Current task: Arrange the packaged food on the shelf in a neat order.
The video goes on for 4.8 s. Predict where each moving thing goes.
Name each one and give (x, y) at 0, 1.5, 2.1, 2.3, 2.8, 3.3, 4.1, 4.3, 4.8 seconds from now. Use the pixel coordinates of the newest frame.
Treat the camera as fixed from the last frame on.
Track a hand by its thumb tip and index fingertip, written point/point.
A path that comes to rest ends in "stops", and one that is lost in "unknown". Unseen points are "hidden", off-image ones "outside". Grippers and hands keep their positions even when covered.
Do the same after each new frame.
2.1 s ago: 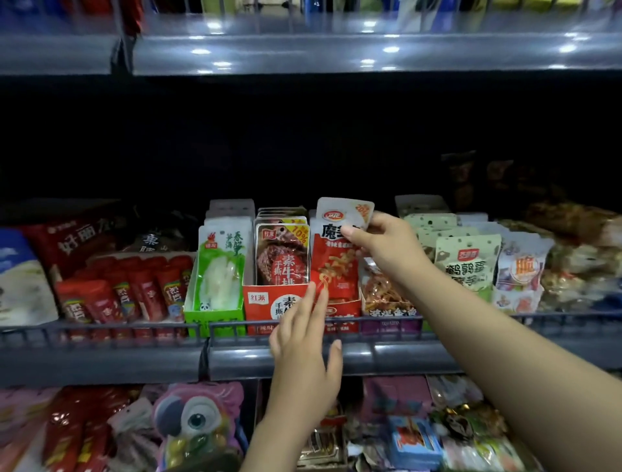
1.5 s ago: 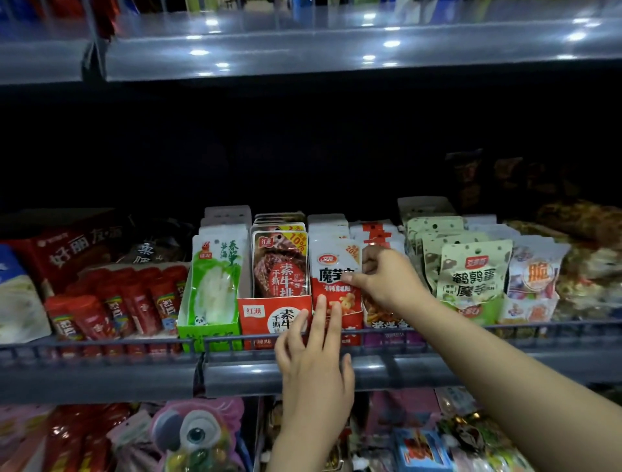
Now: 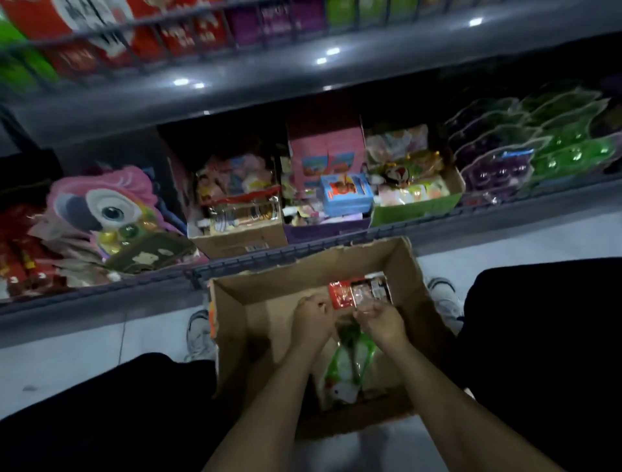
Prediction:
green bamboo shoot packet: (348, 365) (329, 311) (269, 289) (202, 260) outside outside outside outside outside
left hand: (329, 306)/(333, 306) (320, 309)/(315, 294) (269, 290)/(275, 253) (168, 234)/(184, 229) outside outside outside outside outside
right hand: (353, 319)/(353, 316) (344, 322)/(343, 294) (308, 282)/(292, 256) (249, 220)/(232, 206) (28, 41)/(41, 52) outside outside outside outside

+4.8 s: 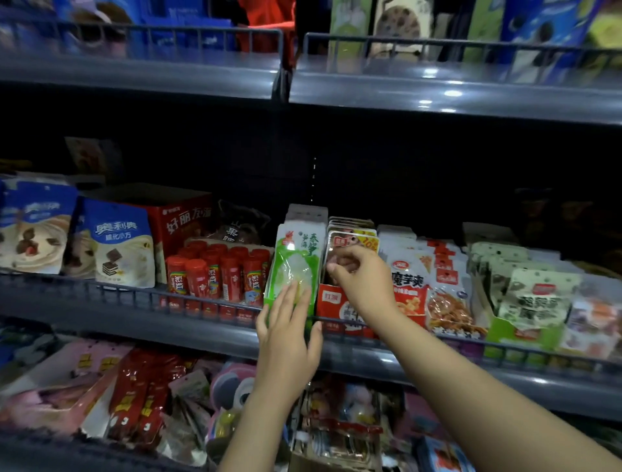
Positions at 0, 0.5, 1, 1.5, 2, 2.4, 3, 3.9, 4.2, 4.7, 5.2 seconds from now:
dark red vegetarian steak packet: outside outside outside outside outside outside outside (468, 398) (432, 354) (381, 283) (358, 239)
left hand: (318, 315)/(310, 278) (410, 458)/(411, 432) outside outside outside outside outside (426, 371)/(441, 380) (402, 338)/(412, 350) (344, 283)/(347, 270) (358, 315)/(355, 272)
right hand: (329, 262)/(332, 251) (439, 447)/(437, 434) outside outside outside outside outside (520, 401)/(491, 404) (449, 313)/(465, 350) (379, 246)/(386, 244) (362, 204)/(367, 196)

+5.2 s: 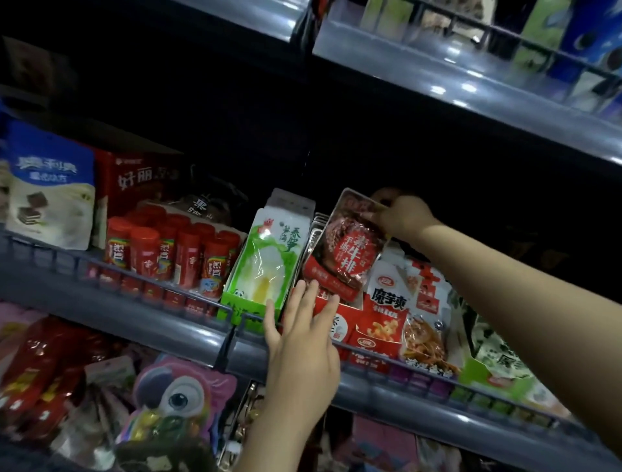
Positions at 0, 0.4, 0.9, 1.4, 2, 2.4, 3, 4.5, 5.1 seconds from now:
dark red vegetarian steak packet: (347, 245) (327, 274) stops
red and white konjac snack packet: outside outside outside outside outside outside outside (454, 364) (401, 298)
left hand: (331, 334)/(339, 283) (330, 369)/(338, 302) (324, 359)/(339, 312) outside/(358, 465) outside outside outside (402, 389)/(397, 374) (379, 354)/(387, 301)
right hand: (360, 207)/(366, 200) (330, 253)/(332, 241) (360, 245)/(347, 228) outside outside outside outside (468, 364)/(477, 382) (402, 288)/(416, 310)

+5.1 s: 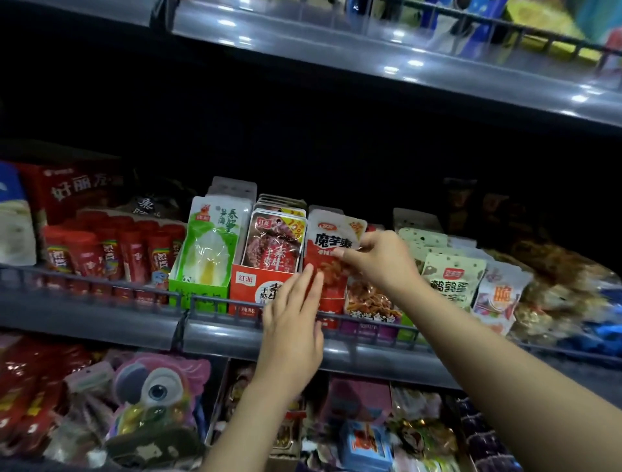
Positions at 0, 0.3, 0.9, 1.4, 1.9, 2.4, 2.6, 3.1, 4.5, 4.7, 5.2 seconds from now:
red and white konjac snack packet: (330, 256) (328, 269) (335, 258) stops
left hand: (318, 310)/(316, 260) (321, 312)/(315, 261) (331, 314)/(322, 267) (455, 265)/(450, 229) (516, 280)/(501, 244) (496, 283)/(482, 238) (485, 279)/(475, 240) (492, 270)/(473, 234) (447, 264)/(428, 222) (437, 268)/(417, 225) (440, 262)/(424, 221)
right hand: (330, 247)/(348, 264) (331, 269)/(344, 270) (349, 274)/(359, 262) (504, 271)/(500, 257) (505, 281)/(508, 279) (494, 281)/(492, 288) (493, 280)/(481, 278) (507, 256)/(502, 247) (447, 268)/(441, 236) (444, 266)/(436, 230) (444, 267)/(441, 222)

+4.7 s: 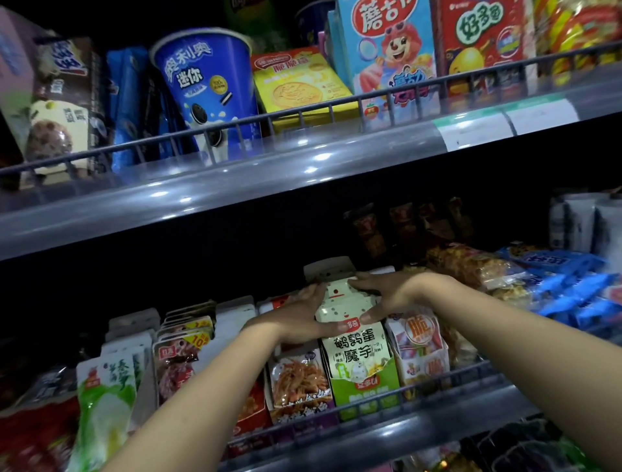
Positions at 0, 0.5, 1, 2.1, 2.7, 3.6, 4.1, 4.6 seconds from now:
left hand: (349, 326)/(325, 280) (348, 320)/(325, 276) (350, 320)/(333, 281) (286, 340)/(276, 293) (285, 333)/(276, 287) (222, 361)/(232, 319) (228, 358)/(227, 312) (193, 357)/(184, 313)
right hand: (356, 320)/(345, 277) (358, 319)/(343, 269) (353, 320)/(342, 278) (293, 326)/(285, 299) (290, 323)/(286, 288) (243, 360)/(237, 320) (241, 357)/(236, 311) (203, 341)/(197, 311)

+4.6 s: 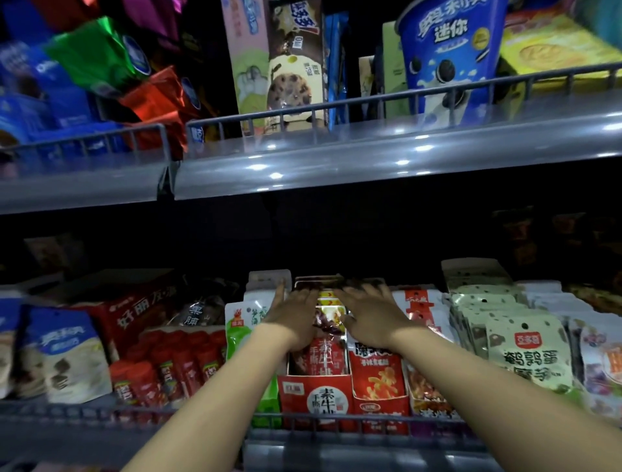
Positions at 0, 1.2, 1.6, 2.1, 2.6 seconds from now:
left hand: (326, 324)/(318, 281) (297, 278)/(292, 252) (264, 333)/(261, 292) (268, 311)/(260, 280) (274, 305)/(263, 269)
right hand: (340, 311)/(332, 282) (316, 294)/(315, 267) (266, 322)/(266, 289) (270, 318)/(274, 273) (278, 307)/(286, 267)

